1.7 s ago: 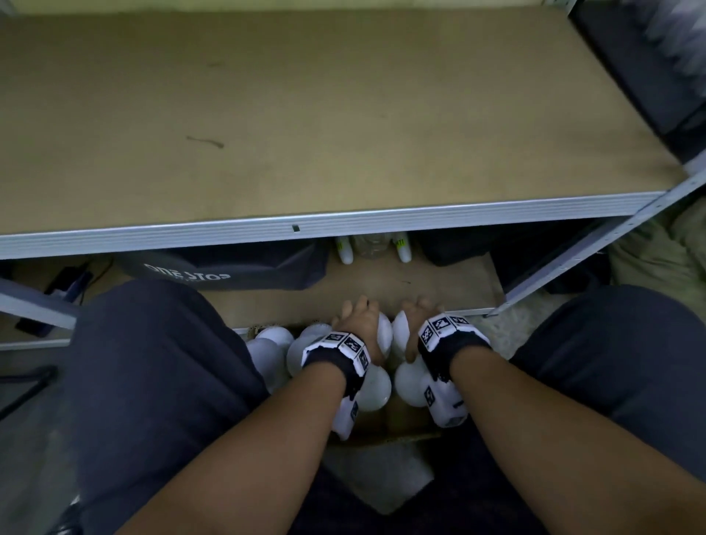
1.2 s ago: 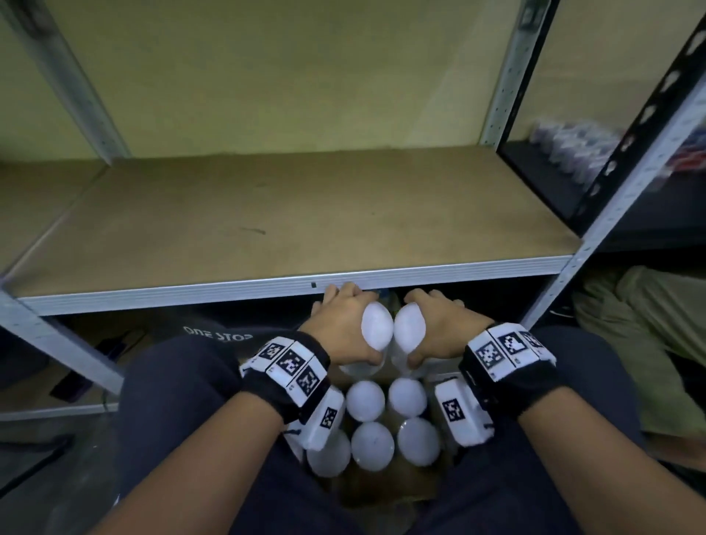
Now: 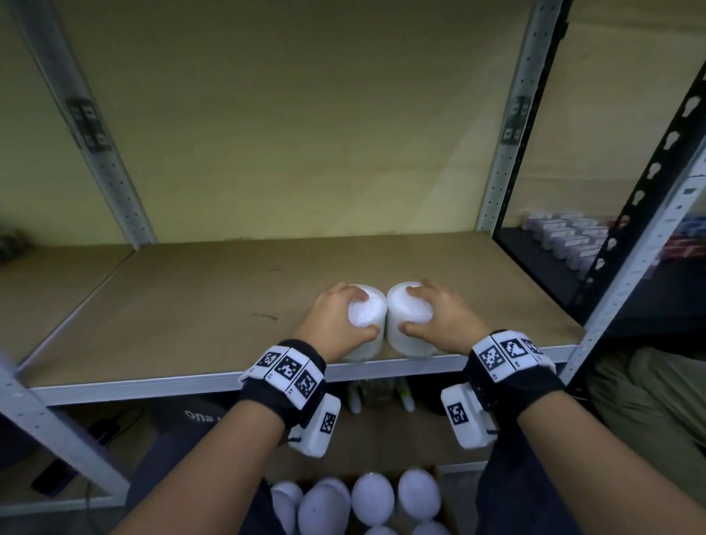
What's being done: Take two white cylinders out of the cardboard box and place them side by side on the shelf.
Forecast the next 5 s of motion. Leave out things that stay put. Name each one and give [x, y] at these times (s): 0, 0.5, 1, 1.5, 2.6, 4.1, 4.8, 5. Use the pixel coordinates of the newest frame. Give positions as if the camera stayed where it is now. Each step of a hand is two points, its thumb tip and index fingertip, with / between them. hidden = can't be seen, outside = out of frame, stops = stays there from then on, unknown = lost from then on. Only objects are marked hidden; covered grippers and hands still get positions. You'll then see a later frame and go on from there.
white cylinder: [364, 321] [366, 322] [370, 310] [386, 271] [397, 229] [390, 229] stops
white cylinder: [409, 319] [410, 320] [412, 309] [422, 270] [422, 227] stops
left hand: [379, 328]/[369, 297] [363, 321]/[370, 307] [366, 303]/[376, 295] [383, 264]/[391, 258] [392, 220]/[400, 223] [280, 483]/[279, 457] outside/[282, 492] outside/[281, 494]
right hand: [399, 328]/[409, 286] [415, 319]/[409, 308] [420, 306]/[414, 302] [432, 264]/[427, 265] [429, 222]/[426, 215] [313, 459]/[319, 437] outside/[309, 486] outside/[309, 493]

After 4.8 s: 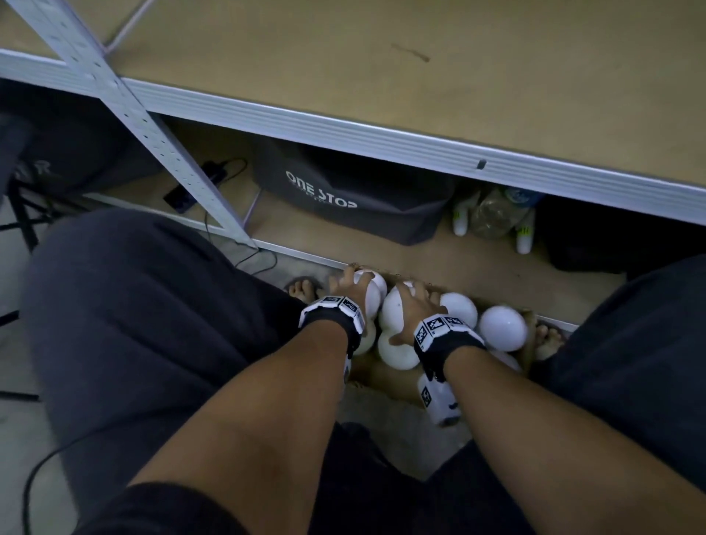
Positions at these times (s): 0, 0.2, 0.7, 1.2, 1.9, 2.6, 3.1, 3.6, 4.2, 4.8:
white cylinder: [368, 292] [368, 293] [384, 293] [427, 246] [539, 80] [549, 74] [549, 57] outside outside outside
white cylinder: [398, 308] [398, 308] [416, 297] [496, 263] [683, 73] [659, 87] [657, 63] outside outside outside
left hand: [365, 339]/[373, 280] [364, 325]/[371, 281] [385, 324]/[391, 272] [438, 280]/[451, 208] [596, 84]/[574, 5] [572, 77]/[586, 6] [534, 33]/[568, 27] outside outside outside
right hand: [387, 344]/[399, 284] [390, 342]/[397, 289] [417, 313]/[421, 278] [483, 300]/[495, 217] [653, 88]/[699, 21] [647, 93]/[693, 27] [703, 51]/[677, 36] outside outside outside

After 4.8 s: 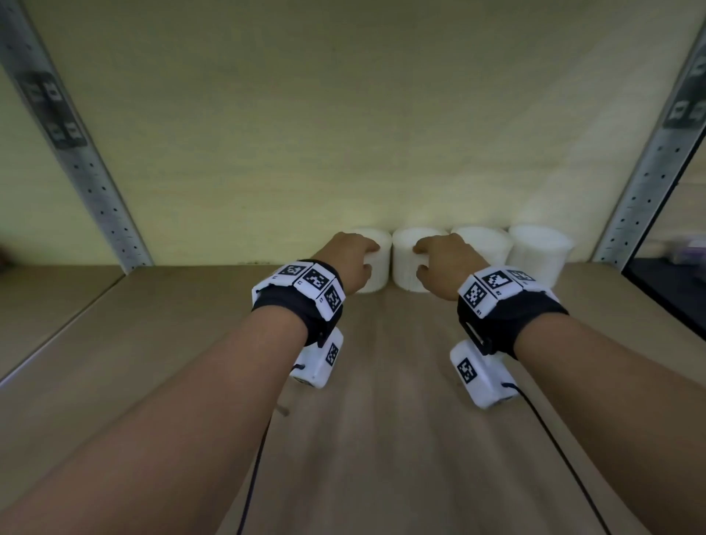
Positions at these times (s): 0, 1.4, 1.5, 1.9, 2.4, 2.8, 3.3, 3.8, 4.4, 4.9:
left hand: [368, 263]/[375, 239] outside outside outside outside outside outside outside outside/[400, 449] [371, 518]/[353, 415]
right hand: [423, 267]/[416, 244] outside outside outside outside outside outside outside outside/[478, 445] [420, 511]/[418, 410]

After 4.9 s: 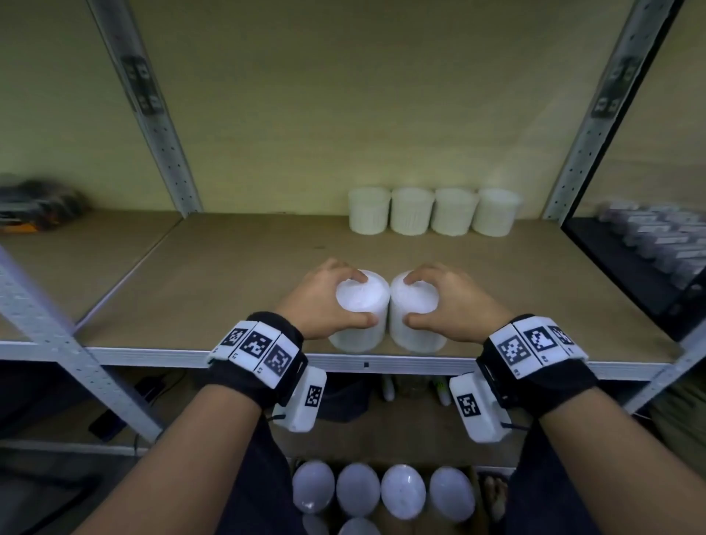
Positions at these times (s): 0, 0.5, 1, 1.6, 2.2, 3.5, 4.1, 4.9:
white cylinder: [360, 310] [364, 312] [347, 302] [308, 262] [292, 225] [290, 209] stops
white cylinder: [417, 311] [419, 312] [399, 302] [349, 259] [324, 222] [330, 211] stops
left hand: [377, 319]/[367, 281] [369, 311]/[374, 301] [340, 299]/[352, 289] [300, 257]/[310, 250] [281, 213]/[289, 210] [296, 239]/[293, 216] [324, 347]/[317, 323] [329, 515]/[324, 503]
right hand: [402, 320]/[404, 281] [427, 313]/[422, 297] [404, 303]/[401, 293] [351, 253]/[349, 245] [331, 211]/[330, 213] [348, 235]/[342, 217] [358, 337]/[353, 323] [348, 512]/[352, 491]

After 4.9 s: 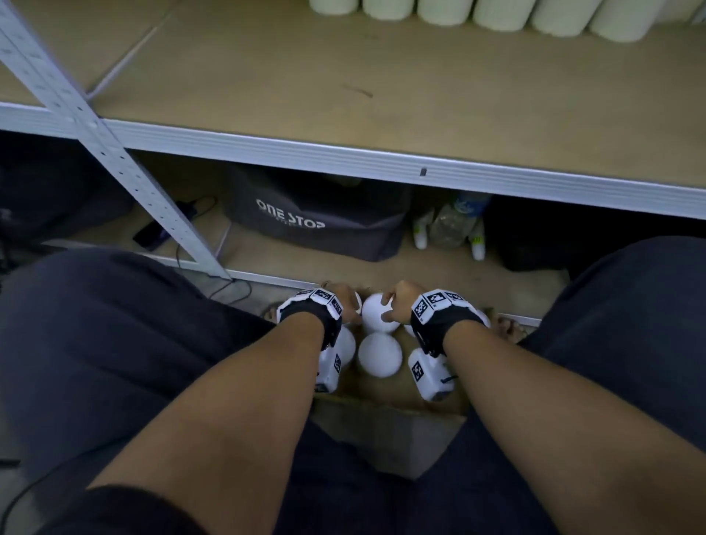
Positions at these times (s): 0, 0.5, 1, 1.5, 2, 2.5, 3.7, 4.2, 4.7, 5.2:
white cylinder: [341, 346] [341, 344] [338, 344] [349, 334] [389, 272] [434, 176] [447, 90] [453, 90] [514, 74] [584, 52]
white cylinder: [379, 354] [377, 352] [374, 357] [383, 343] [424, 286] [507, 196] [518, 103] [518, 102] [580, 87] [641, 65]
left hand: [359, 323]/[353, 315] [354, 354]/[348, 327] [347, 360]/[346, 327] [361, 354]/[351, 314] [397, 299]/[398, 246] [458, 192]/[458, 118] [464, 94]/[465, 60] [455, 79]/[477, 61] [522, 59]/[546, 46] [589, 29]/[614, 22]
right hand: [377, 321]/[381, 308] [365, 364]/[371, 328] [369, 351]/[376, 333] [382, 365]/[380, 327] [420, 317]/[418, 270] [498, 227]/[503, 138] [523, 89]/[527, 68] [532, 82]/[526, 75] [602, 67]/[592, 63] [669, 45]/[661, 41]

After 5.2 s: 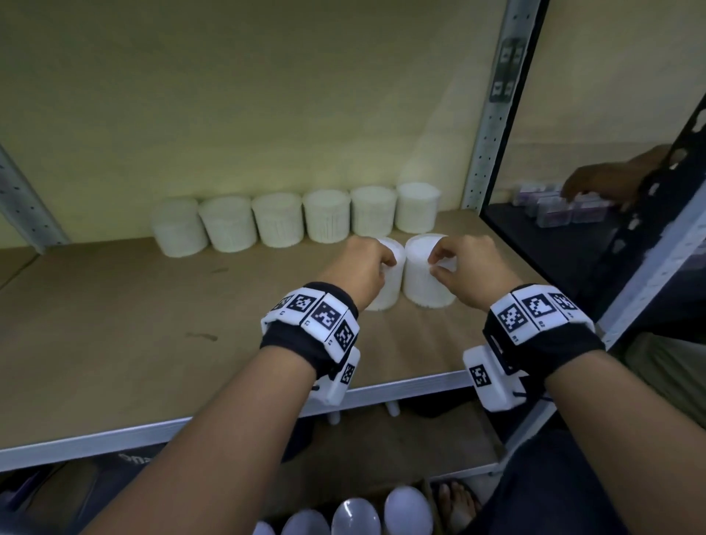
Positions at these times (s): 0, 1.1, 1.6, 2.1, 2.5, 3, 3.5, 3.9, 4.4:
white cylinder: [383, 272] [396, 233] [389, 236] stops
white cylinder: [428, 270] [434, 229] stops
white cylinder: [356, 518] [356, 518] [356, 518] [356, 518] [356, 518] [361, 525] [362, 531] [367, 534] [361, 503]
left hand: [375, 265]/[393, 253] [397, 233]/[402, 215] [393, 308]/[386, 279] [380, 465]/[374, 430] [369, 529]/[361, 487] outside/[357, 490] outside/[368, 496] outside/[370, 502] outside/[362, 476]
right hand: [435, 264]/[430, 259] [434, 231]/[431, 218] [425, 298]/[419, 280] [418, 442]/[416, 425] [406, 496]/[412, 490] [404, 520]/[401, 483] outside/[389, 493] outside/[398, 496] outside/[392, 461]

